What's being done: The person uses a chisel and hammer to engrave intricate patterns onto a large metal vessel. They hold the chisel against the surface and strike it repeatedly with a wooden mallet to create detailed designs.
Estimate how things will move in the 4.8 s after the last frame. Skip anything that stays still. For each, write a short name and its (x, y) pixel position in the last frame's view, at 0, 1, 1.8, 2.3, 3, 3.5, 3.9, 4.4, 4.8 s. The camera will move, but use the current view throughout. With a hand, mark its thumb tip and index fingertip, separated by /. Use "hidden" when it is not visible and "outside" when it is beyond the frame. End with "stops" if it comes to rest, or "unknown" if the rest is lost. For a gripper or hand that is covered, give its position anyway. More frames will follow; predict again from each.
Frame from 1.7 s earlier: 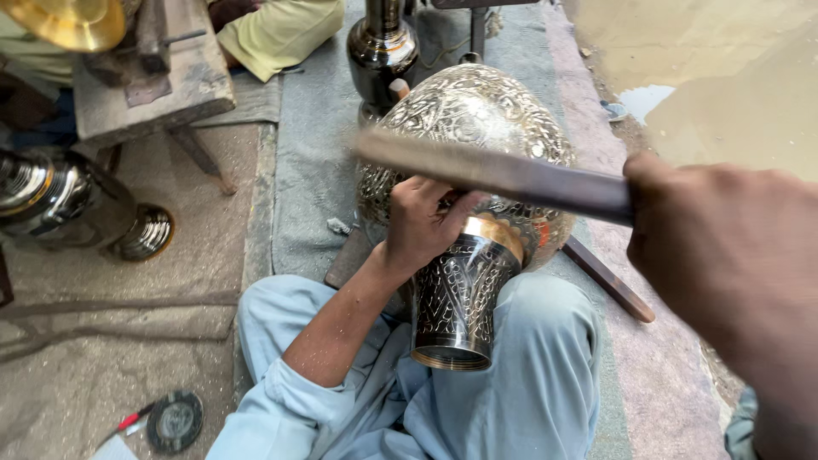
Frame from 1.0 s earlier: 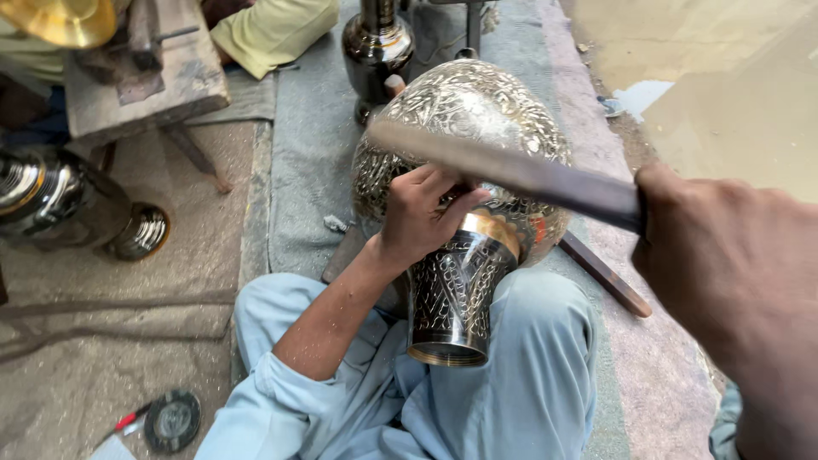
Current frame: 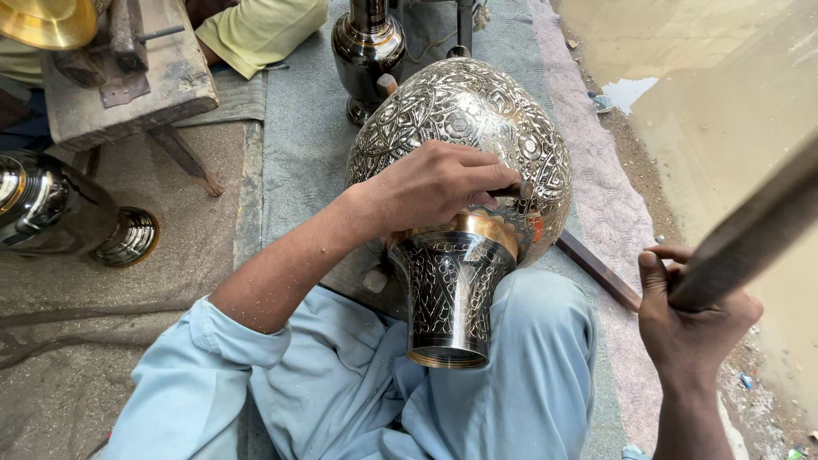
flat wooden mallet stick: (748, 230) (580, 211) (754, 289) (741, 177) (443, 208) (484, 207) (484, 207) (464, 212) (491, 200)
small metal chisel: (509, 190) (470, 185) (382, 145) (429, 196) hidden hidden hidden hidden hidden
left hand: (494, 205)/(516, 180) (478, 199)/(471, 177) (403, 150)/(397, 137) (450, 198)/(436, 186) (449, 212)/(448, 196) (448, 200)/(441, 186) (453, 212)/(446, 196) (449, 215)/(440, 198) (448, 205)/(438, 195)
right hand: (645, 255)/(652, 260) (645, 250)/(645, 236) (637, 264)/(643, 261) (601, 250)/(611, 261) (612, 241)/(605, 187) (639, 245)/(632, 208) (639, 242)/(643, 209) (629, 239)/(622, 202) (633, 239)/(621, 199)

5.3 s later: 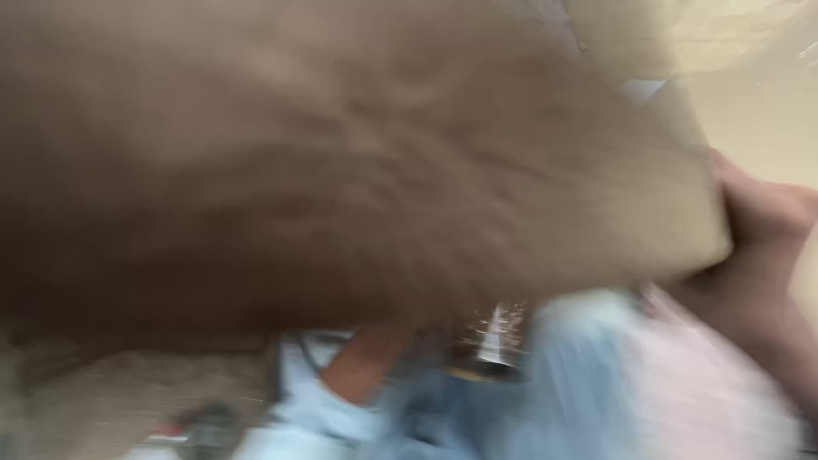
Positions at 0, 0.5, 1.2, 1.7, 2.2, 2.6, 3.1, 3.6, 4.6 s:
flat wooden mallet stick: (383, 172) (377, 224) (456, 204) (400, 210) (488, 207) (479, 213) (485, 193) (354, 213) (363, 185)
left hand: (448, 221)/(444, 208) (456, 212)/(453, 214) (457, 212)/(447, 197) (455, 215)/(449, 202) (457, 212)/(451, 204) (454, 214)/(447, 204) (445, 209)/(436, 201) (448, 211)/(446, 206) (446, 206)/(435, 192)
right hand: (615, 227)/(608, 184) (586, 206)/(601, 189) (613, 214)/(627, 200) (618, 216)/(607, 198) (625, 222)/(625, 208) (641, 236)/(633, 204) (642, 224)/(638, 187) (604, 203)/(600, 174) (582, 210)/(578, 173)

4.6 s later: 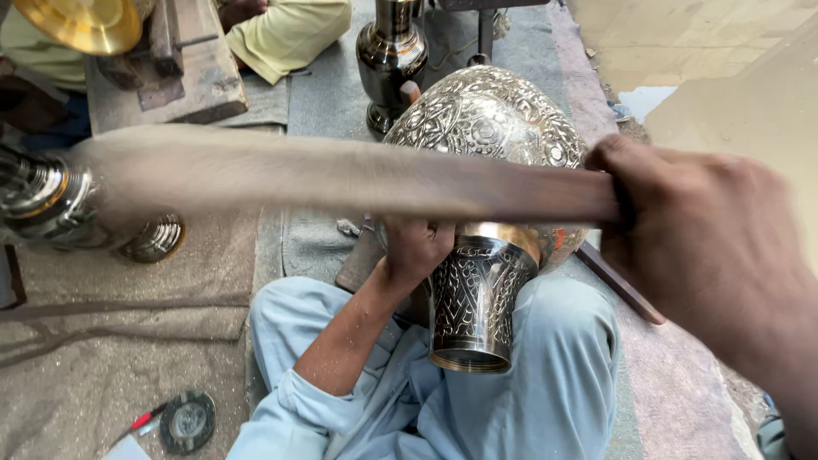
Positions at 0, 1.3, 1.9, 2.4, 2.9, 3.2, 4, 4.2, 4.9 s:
flat wooden mallet stick: (377, 181) (452, 208) (575, 121) (615, 77) (368, 168) (542, 197) (525, 196) (537, 203) (568, 196)
left hand: (457, 205)/(447, 191) (458, 212)/(448, 206) (442, 203)/(431, 199) (453, 202)/(440, 196) (452, 209)/(442, 200) (454, 210)/(441, 196) (457, 208)/(444, 204) (454, 208)/(448, 198) (467, 205)/(460, 199)
right hand: (593, 209)/(590, 173) (637, 213)/(638, 207) (647, 227)/(663, 198) (539, 181)/(570, 170) (541, 219)/(525, 169) (581, 203)/(562, 167) (628, 214)/(608, 187) (645, 213)/(639, 194) (665, 228)/(682, 215)

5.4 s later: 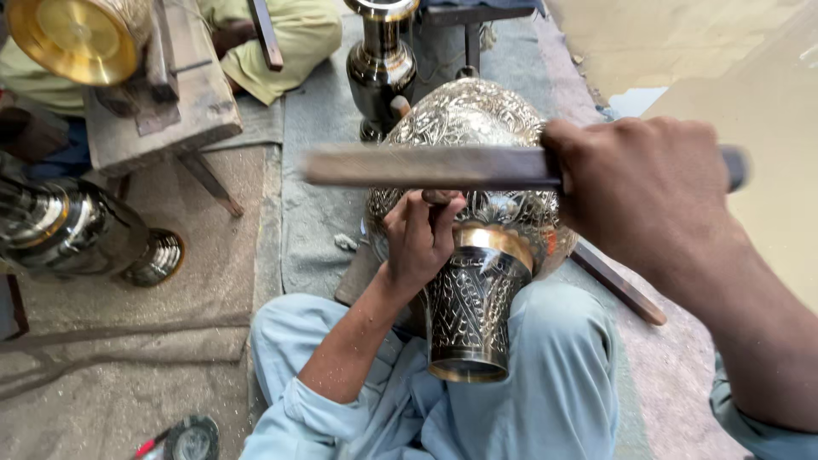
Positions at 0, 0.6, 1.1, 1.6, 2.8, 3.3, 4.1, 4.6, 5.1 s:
flat wooden mallet stick: (518, 167) (536, 178) (534, 175) (492, 173) (514, 184) (528, 124) (651, 247) (667, 360) (679, 455)
small metal chisel: (438, 199) (444, 200) (448, 201) (450, 204) (448, 209) (457, 202) (319, 170) (339, 252) (336, 257)
left hand: (461, 204)/(450, 198) (461, 201)/(448, 192) (462, 201)/(454, 195) (466, 204)/(454, 199) (462, 209)/(455, 191) (467, 211)/(461, 196) (341, 170)/(338, 161) (346, 250)/(338, 250) (357, 262)/(334, 253)
right hand: (565, 185)/(577, 176) (568, 181)/(560, 158) (570, 180)/(546, 145) (583, 177)/(582, 161) (590, 184)/(592, 179) (608, 201)/(594, 178) (679, 293)/(686, 273) (603, 386)/(601, 396) (636, 435)/(620, 442)

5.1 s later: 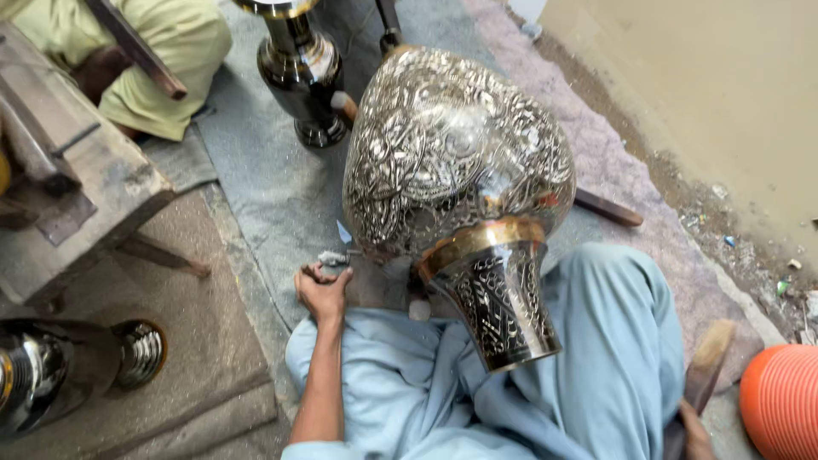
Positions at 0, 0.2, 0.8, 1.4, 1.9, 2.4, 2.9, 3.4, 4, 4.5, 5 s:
flat wooden mallet stick: (703, 373) (682, 400) (763, 307) (531, 371) (668, 340) (753, 261) (765, 268) (697, 257) (715, 262) (790, 303) (774, 291)
small metal chisel: (326, 268) (335, 256) (343, 300) (435, 366) (455, 289) (636, 208) (633, 224) (627, 228) (634, 226) (629, 224) (628, 222)
left hand: (350, 267)/(323, 265) (352, 250)/(330, 253) (346, 299)/(335, 282) (435, 369)/(430, 343) (473, 293)/(463, 288) (611, 223)/(658, 203) (603, 240)/(632, 220) (600, 241)/(639, 226) (609, 242)/(649, 221) (603, 240)/(635, 216) (603, 239)/(632, 215)
right hand: (663, 367)/(644, 369) (652, 374)/(637, 382) (657, 339)/(651, 337) (546, 381)/(561, 375) (605, 355)/(609, 359) (649, 308)/(657, 320) (645, 292)/(657, 300) (639, 292)/(652, 290) (656, 286)/(670, 282) (662, 297)/(673, 295) (658, 282)/(662, 277)

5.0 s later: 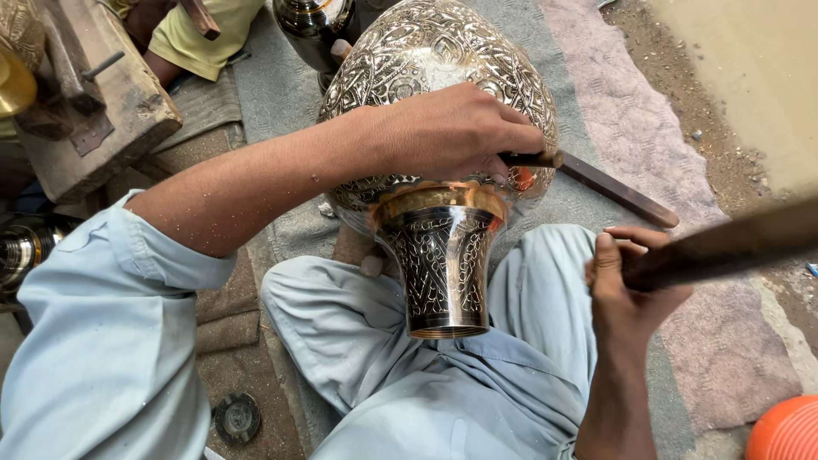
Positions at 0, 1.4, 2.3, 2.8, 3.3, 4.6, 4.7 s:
flat wooden mallet stick: (729, 245) (641, 220) (743, 202) (748, 189) (738, 174) (562, 115) (742, 178)
small metal chisel: (528, 160) (517, 148) (513, 154) (513, 150) (511, 141) stops
left hand: (503, 178)/(531, 151) (497, 174)/(506, 146) (490, 177)/(505, 149) (493, 173)/(510, 145) (497, 164)/(508, 141) (496, 165)/(526, 129) (495, 160)/(516, 134)
right hand: (598, 234)/(606, 230) (605, 224)/(624, 217) (599, 216)/(609, 209) (604, 206)/(617, 204) (598, 205)/(609, 206) (615, 203)/(618, 193) (602, 200)/(612, 195)

